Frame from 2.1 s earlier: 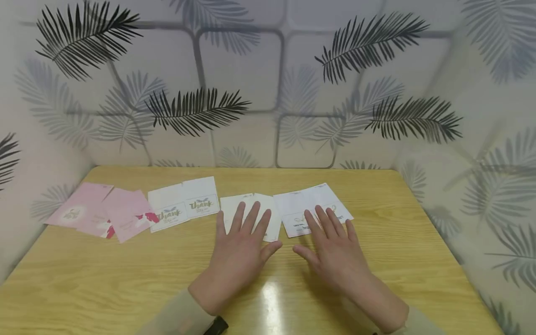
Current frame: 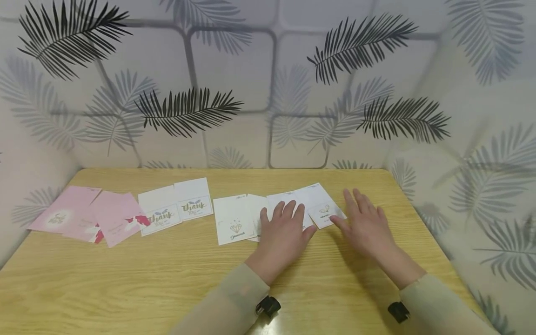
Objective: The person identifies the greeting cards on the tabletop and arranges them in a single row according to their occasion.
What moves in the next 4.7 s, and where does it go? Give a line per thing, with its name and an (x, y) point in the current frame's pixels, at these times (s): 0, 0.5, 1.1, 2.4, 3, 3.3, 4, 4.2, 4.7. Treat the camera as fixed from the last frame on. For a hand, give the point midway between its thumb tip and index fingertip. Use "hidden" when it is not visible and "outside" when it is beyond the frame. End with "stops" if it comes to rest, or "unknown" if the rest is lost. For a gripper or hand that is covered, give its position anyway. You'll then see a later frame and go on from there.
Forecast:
white greeting card with gold heart: (319, 205) (319, 205) (319, 205) (319, 205) (319, 203) (320, 202) (327, 198) (328, 192) (339, 196)
left hand: (306, 213) (312, 211) (314, 216) (312, 214) (312, 216) (312, 215) (315, 209) (318, 209) (331, 208)
right hand: (334, 201) (340, 201) (338, 202) (332, 209) (335, 209) (337, 207) (343, 200) (345, 198) (355, 200)

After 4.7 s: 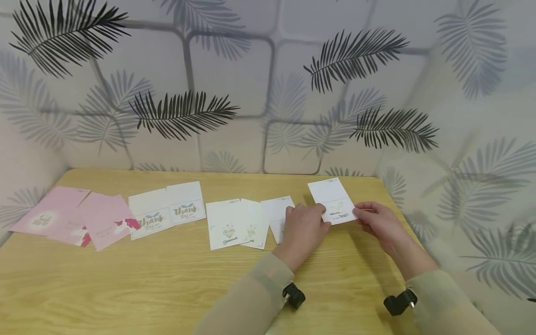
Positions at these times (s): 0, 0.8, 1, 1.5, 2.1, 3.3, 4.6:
white greeting card with gold heart: (332, 201) (355, 205) (361, 207) (371, 208) (371, 209) (376, 206) (374, 205)
left hand: (324, 214) (345, 219) (351, 221) (360, 222) (361, 218) (367, 224) (368, 225)
right hand: (347, 206) (368, 213) (375, 215) (383, 217) (382, 217) (386, 221) (387, 217)

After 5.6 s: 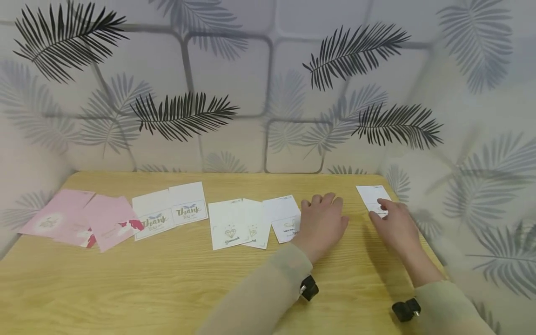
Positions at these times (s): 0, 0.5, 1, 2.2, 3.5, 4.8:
left hand: (340, 206) (310, 206) (288, 213) (280, 224) (279, 228) (278, 212)
right hand: (367, 204) (343, 204) (323, 208) (302, 219) (301, 219) (309, 212)

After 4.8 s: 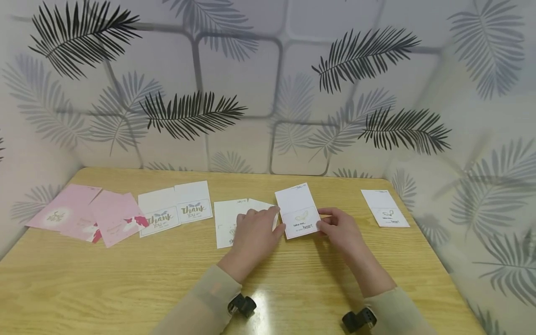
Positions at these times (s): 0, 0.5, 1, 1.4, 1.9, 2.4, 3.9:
white greeting card with gold heart: (297, 210) (300, 205) (307, 205) (319, 204) (332, 204) (344, 204) (354, 207)
left hand: (283, 214) (288, 216) (298, 216) (309, 217) (322, 220) (334, 216) (343, 217)
right hand: (314, 214) (316, 211) (324, 210) (334, 210) (347, 210) (359, 209) (367, 217)

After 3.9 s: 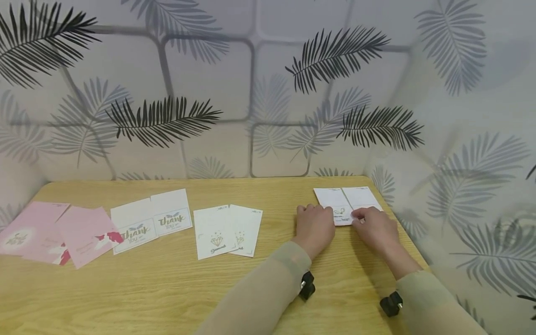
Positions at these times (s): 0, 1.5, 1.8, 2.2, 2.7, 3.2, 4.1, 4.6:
left hand: (325, 216) (326, 219) (327, 219) (326, 220) (324, 217) (310, 209) (253, 205) (220, 211)
right hand: (349, 214) (348, 219) (348, 219) (348, 219) (347, 215) (330, 212) (287, 212) (265, 215)

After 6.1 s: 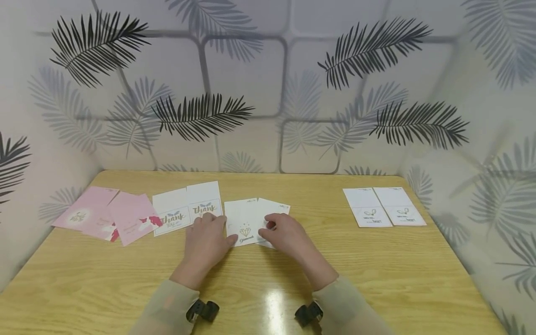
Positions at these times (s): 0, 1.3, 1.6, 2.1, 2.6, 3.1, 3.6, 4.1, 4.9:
cream greeting card with gold diamond: (243, 221) (244, 221) (244, 220) (244, 214) (247, 205) (248, 202) (252, 200) (270, 201) (300, 198)
left hand: (235, 225) (237, 227) (238, 226) (235, 218) (238, 210) (241, 209) (248, 211) (264, 209) (292, 210)
right hand: (264, 221) (263, 220) (263, 219) (267, 213) (270, 208) (272, 206) (279, 206) (295, 206) (320, 206)

